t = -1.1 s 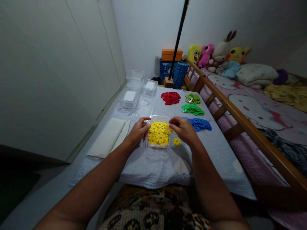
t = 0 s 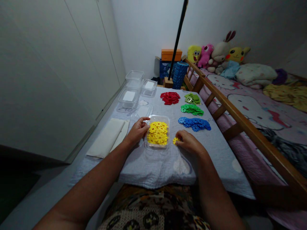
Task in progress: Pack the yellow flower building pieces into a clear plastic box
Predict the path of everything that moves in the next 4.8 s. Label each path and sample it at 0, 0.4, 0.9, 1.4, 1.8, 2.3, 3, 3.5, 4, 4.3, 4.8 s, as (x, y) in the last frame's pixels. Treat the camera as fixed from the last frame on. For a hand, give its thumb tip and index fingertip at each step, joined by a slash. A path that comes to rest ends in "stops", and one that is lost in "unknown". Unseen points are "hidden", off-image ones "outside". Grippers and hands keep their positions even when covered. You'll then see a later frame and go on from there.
clear plastic box: (158, 134) (159, 133) (160, 133) (160, 133) (160, 133) (163, 130) stops
clear plastic lid with white label: (141, 115) (141, 115) (141, 115) (142, 114) (142, 114) (142, 114) (138, 110) (160, 115) (163, 126) stops
yellow flower building piece: (176, 141) (169, 129) hidden hidden hidden hidden hidden hidden hidden hidden hidden
left hand: (151, 127)/(151, 121) (151, 128)/(151, 121) (152, 127)/(151, 121) (143, 126)/(145, 122) (144, 125)/(146, 123) (145, 123)/(146, 124) (141, 120)/(141, 121) (151, 130)/(148, 133) (153, 135)/(148, 143) (153, 135)/(149, 139) (154, 133)/(152, 129)
right hand: (178, 143)/(176, 141) (172, 129)/(172, 129) (161, 131)/(159, 130) (170, 128)/(171, 125) (170, 129)/(171, 123) (173, 127)/(174, 123) (176, 123)/(175, 120) (171, 124)/(172, 119) (176, 133)/(175, 127) stops

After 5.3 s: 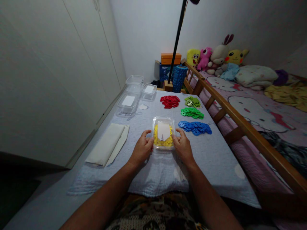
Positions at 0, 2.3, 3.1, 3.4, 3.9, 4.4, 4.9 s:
right hand: (173, 135)/(174, 130) (170, 136)/(173, 130) (173, 132)/(174, 129) (172, 121)/(173, 121) (171, 119)/(170, 123) stops

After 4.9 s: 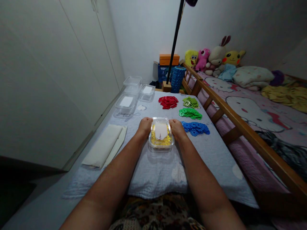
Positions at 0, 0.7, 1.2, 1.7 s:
clear plastic box: (161, 135) (161, 136) (161, 136) (168, 142)
clear plastic lid with white label: (161, 132) (161, 131) (161, 132) (168, 138)
left hand: (153, 120)/(153, 123) (150, 122)/(149, 127) (152, 136)/(149, 137) (158, 139)/(155, 142)
right hand: (168, 121)/(168, 124) (172, 124)/(173, 127) (170, 135)/(172, 133) (180, 141)/(181, 137)

